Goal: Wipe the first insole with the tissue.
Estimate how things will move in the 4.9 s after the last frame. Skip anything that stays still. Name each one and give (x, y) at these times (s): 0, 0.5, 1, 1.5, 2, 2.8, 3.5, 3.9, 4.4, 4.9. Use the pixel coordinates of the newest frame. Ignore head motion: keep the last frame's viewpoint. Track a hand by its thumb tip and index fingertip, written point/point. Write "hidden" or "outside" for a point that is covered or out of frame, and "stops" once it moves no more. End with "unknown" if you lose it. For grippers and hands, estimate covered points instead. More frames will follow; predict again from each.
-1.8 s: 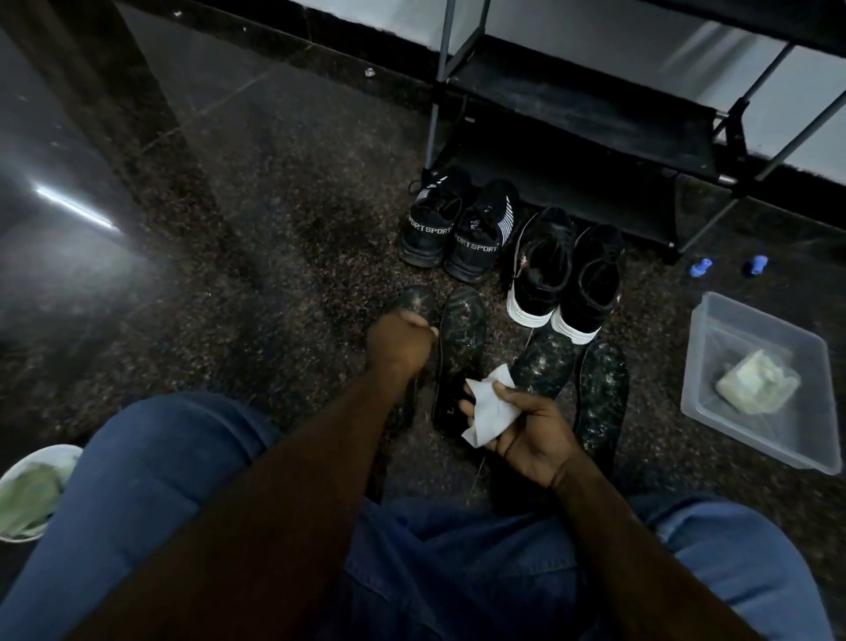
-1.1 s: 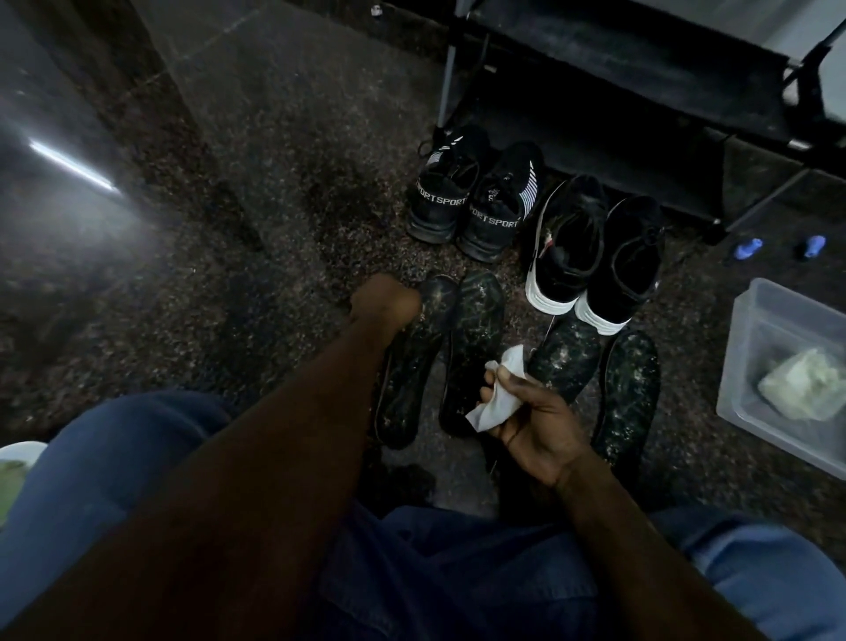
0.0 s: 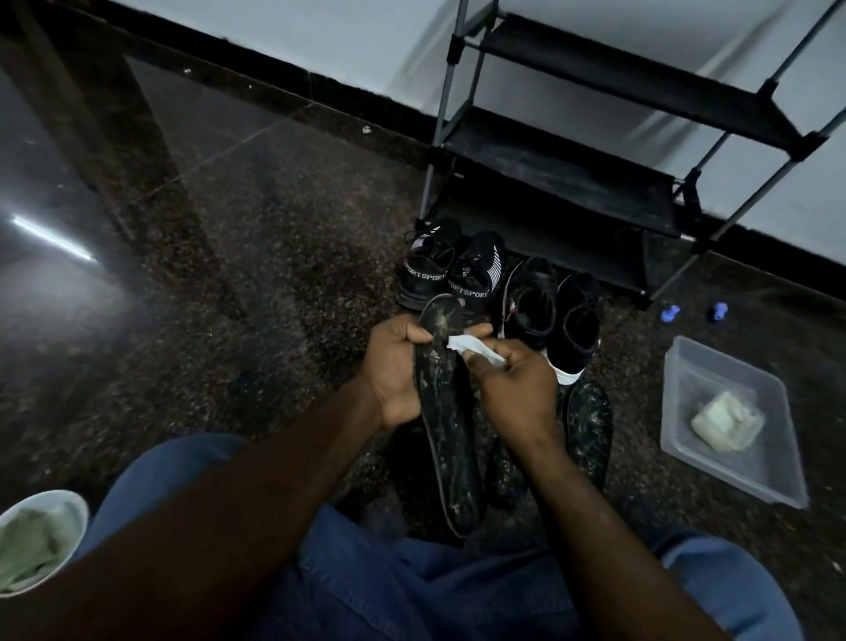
dark stained insole: (447, 412) (447, 407) (444, 399) (437, 405) (439, 405) (437, 402) (438, 400) (435, 398) (433, 398) (435, 389)
white tissue: (476, 349) (468, 305) (453, 304) (436, 309) (447, 309) (457, 323) (466, 314) (455, 314) (441, 311) (467, 299)
left hand: (432, 336)/(491, 333) (429, 292)/(476, 320) (417, 284)/(466, 306) (410, 285)/(459, 303) (419, 288)/(464, 311) (420, 285)/(468, 308) (425, 286)/(473, 316) (420, 284)/(467, 312) (419, 278)/(464, 308) (409, 279)/(465, 305)
right hand: (469, 350)/(470, 341) (472, 304)/(466, 307) (467, 328)/(455, 303) (444, 339)/(428, 311) (459, 337)/(440, 307) (479, 354)/(453, 312) (486, 341)/(468, 304) (472, 339)/(456, 308) (457, 342)/(441, 305) (486, 318)/(467, 287)

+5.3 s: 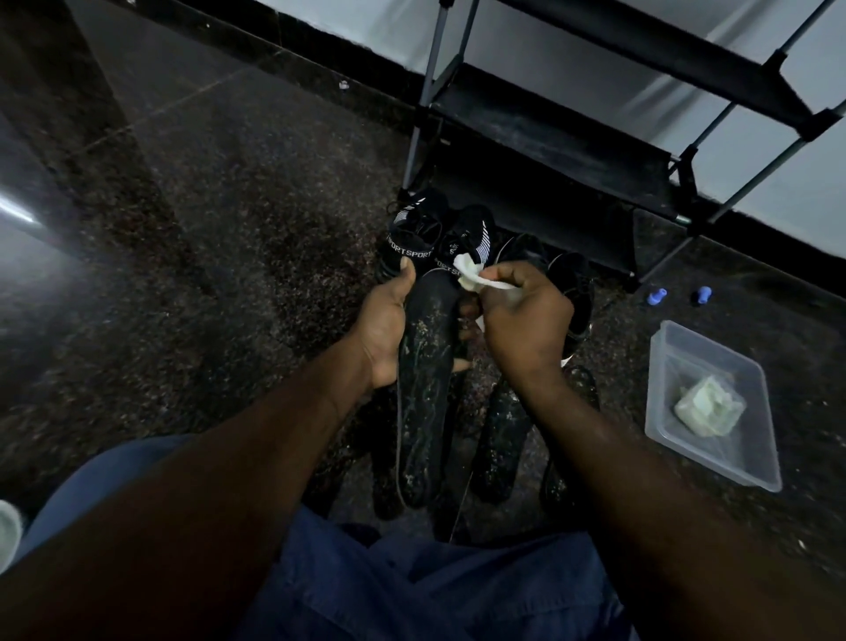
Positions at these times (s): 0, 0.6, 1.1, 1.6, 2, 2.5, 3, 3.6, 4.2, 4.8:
dark stained insole: (426, 383) (423, 389) (425, 395) (423, 392) (428, 391) (420, 395) (424, 398) (418, 399) (414, 378) (414, 381)
white tissue: (473, 275) (448, 292) (455, 293) (436, 316) (455, 300) (430, 305) (462, 304) (436, 307) (407, 342) (407, 349)
left hand: (406, 260)/(465, 296) (426, 266)/(470, 297) (427, 269)/(467, 304) (410, 269)/(456, 298) (411, 266)/(460, 297) (403, 250)/(457, 296) (414, 262)/(463, 305) (408, 255)/(462, 302) (381, 250)/(451, 290) (375, 247)/(444, 290)
right hand: (492, 287)/(481, 277) (460, 300)/(455, 286) (466, 307)/(456, 295) (451, 340)/(433, 314) (470, 321)/(457, 299) (444, 333)/(420, 305) (479, 334)/(463, 301) (449, 337)/(427, 303) (415, 369)/(393, 338) (415, 371)/(397, 341)

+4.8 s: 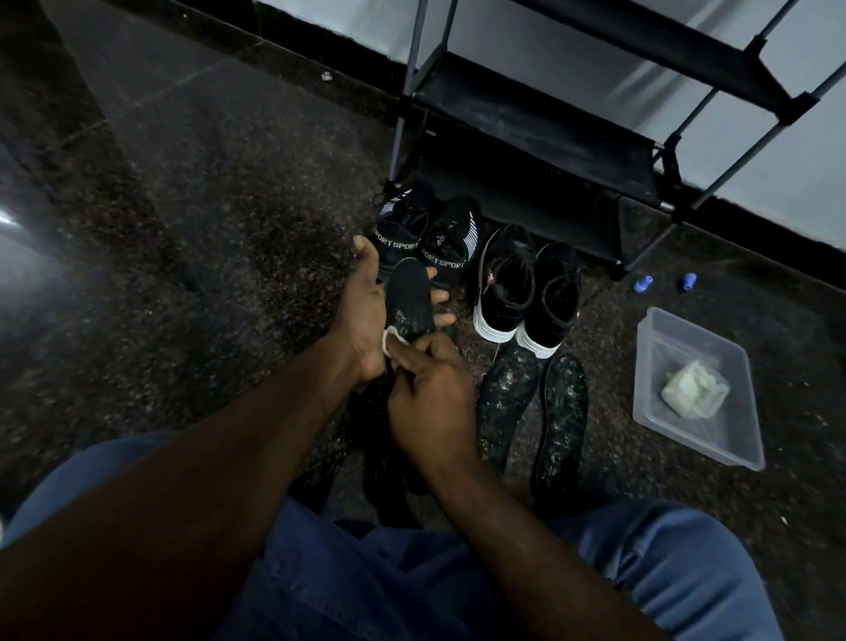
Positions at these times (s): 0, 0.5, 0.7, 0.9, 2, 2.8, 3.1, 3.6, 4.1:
dark stained insole: (402, 371) (404, 371) (402, 375) (398, 366) (412, 384) (414, 385) (408, 379) (405, 381) (407, 386)
white tissue: (393, 340) (396, 338) (397, 313) (389, 351) (440, 297) (433, 318) (422, 335) (421, 336) (409, 316)
left hand: (359, 237)/(430, 280) (364, 240)/(435, 285) (365, 242)/(439, 287) (358, 238)/(429, 279) (401, 243)/(455, 292) (417, 269)/(454, 302) (404, 267)/(442, 294) (404, 274)/(440, 298) (413, 277)/(446, 307)
right hand: (401, 361)/(383, 332) (403, 356)/(388, 333) (397, 335)/(384, 312) (398, 372)/(380, 351) (455, 317)/(441, 303) (453, 342)/(439, 319) (440, 362)/(426, 335) (435, 366)/(423, 342) (416, 339)/(409, 330)

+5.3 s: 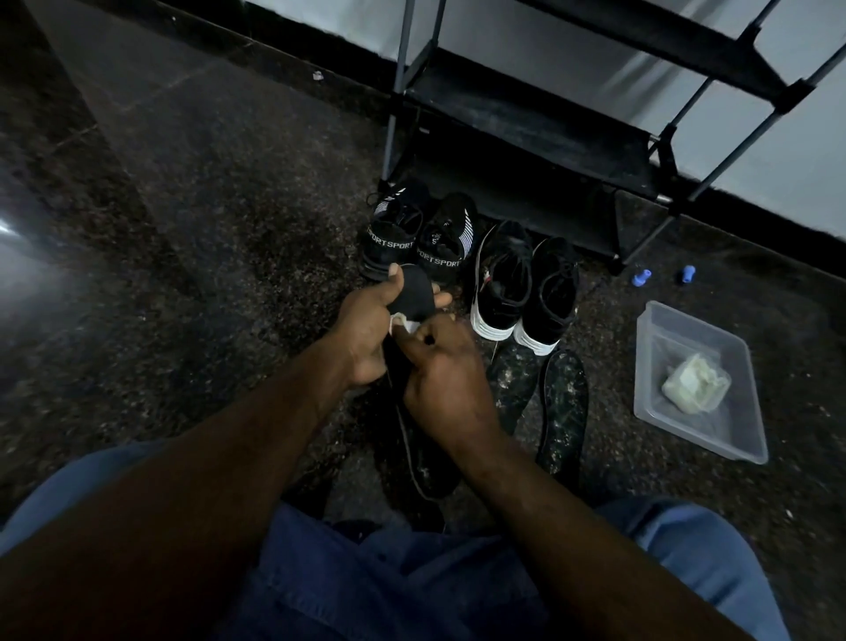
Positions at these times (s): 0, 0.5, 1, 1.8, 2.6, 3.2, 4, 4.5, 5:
dark stained insole: (403, 377) (412, 372) (421, 377) (422, 396) (412, 398) (411, 393) (413, 381) (409, 380) (405, 374)
white tissue: (402, 324) (421, 315) (441, 306) (442, 303) (406, 287) (425, 343) (420, 327) (406, 342) (389, 338)
left hand: (400, 272)/(438, 298) (397, 266)/(438, 292) (406, 269)/(443, 301) (413, 278)/(448, 305) (383, 242)/(448, 290) (405, 261)/(447, 310) (388, 253)/(444, 288) stops
right hand: (412, 350)/(398, 327) (436, 342)/(418, 311) (466, 337)/(437, 305) (458, 339)/(441, 304) (421, 323)/(408, 285) (446, 377)/(423, 339) (445, 370)/(424, 325) (430, 379)/(403, 336) (401, 357)/(381, 325)

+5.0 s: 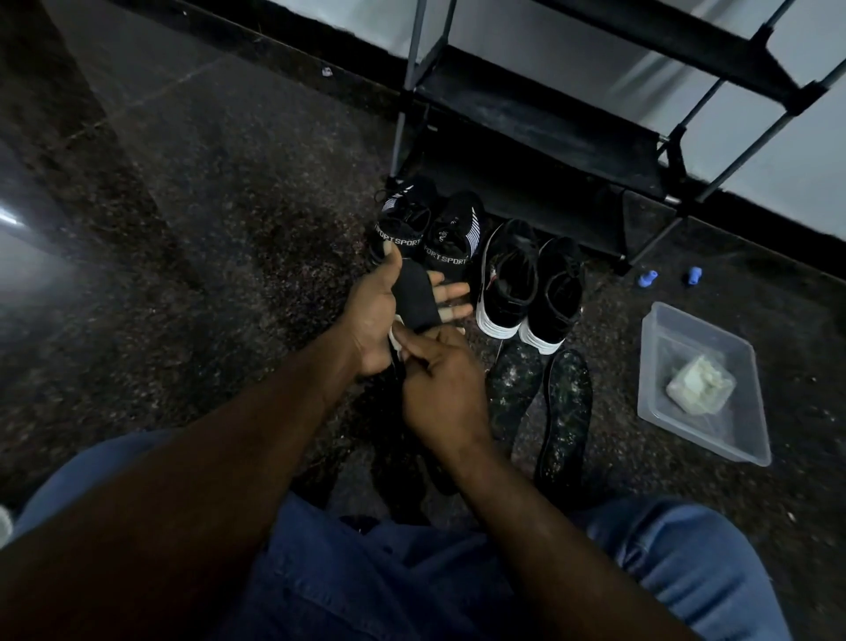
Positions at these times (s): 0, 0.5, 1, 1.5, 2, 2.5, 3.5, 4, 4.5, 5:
dark stained insole: (411, 370) (409, 374) (409, 381) (418, 375) (430, 364) (423, 349) (425, 364) (421, 356) stops
white tissue: (397, 334) (410, 321) (405, 336) (460, 375) (460, 384) (494, 362) (486, 326) (483, 350) (497, 332) (478, 323)
left hand: (395, 246)/(449, 284) (396, 248)/(450, 286) (398, 251)/(454, 292) (401, 246)/(456, 285) (420, 254)/(472, 297) (412, 246)/(466, 282) (427, 255)/(469, 288) (415, 252)/(470, 292) (414, 252)/(469, 301) (441, 273)/(477, 299)
right hand: (408, 353)/(389, 321) (427, 358)/(402, 321) (428, 373)/(396, 334) (464, 362)/(454, 353) (448, 354)/(440, 356) (493, 363)/(486, 338) (484, 310)/(491, 302) (487, 349)/(495, 328) (499, 334)/(511, 322) (471, 329)/(469, 313)

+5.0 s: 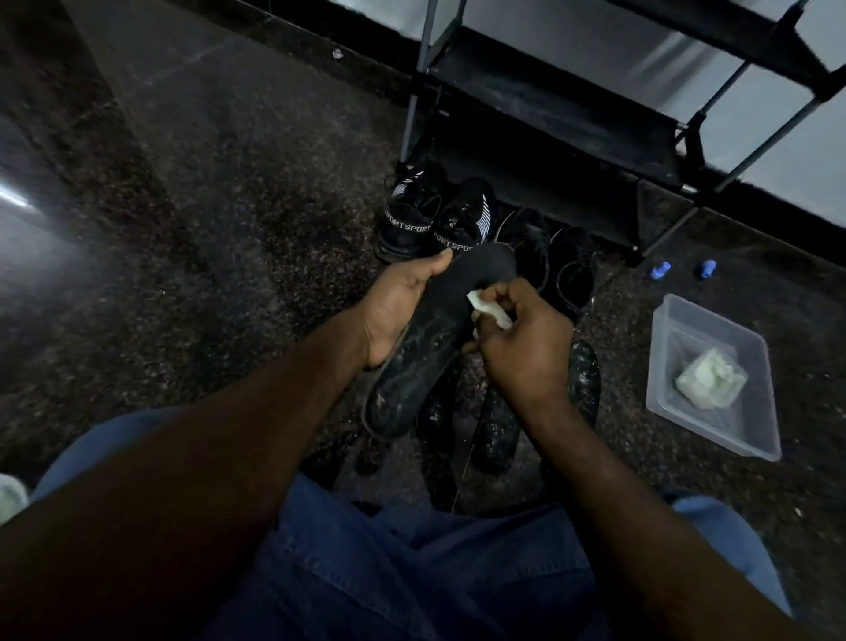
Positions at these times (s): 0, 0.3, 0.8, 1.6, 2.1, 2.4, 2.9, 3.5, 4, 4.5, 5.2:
white tissue: (489, 309) (495, 301) (485, 310) (450, 306) (481, 306) (435, 312) (473, 302) (490, 294) (487, 299) (477, 318) (476, 317)
left hand: (453, 257)/(489, 285) (457, 251)/(492, 300) (459, 265)/(488, 296) (447, 256)/(480, 299) (454, 252)/(485, 290) (451, 245)/(476, 285) (450, 260)/(477, 287) (451, 256)/(490, 302) (450, 259)/(489, 308) (454, 263)/(481, 305) (447, 258)/(480, 296)
right hand: (482, 315)/(481, 298) (495, 298)/(490, 286) (485, 313)/(476, 305) (456, 325)/(443, 301) (489, 334)/(474, 312) (442, 333)/(429, 306) (483, 340)/(468, 302) (503, 326)/(485, 294) (503, 331)/(485, 300) (476, 359)/(476, 316) (478, 354)/(472, 314)

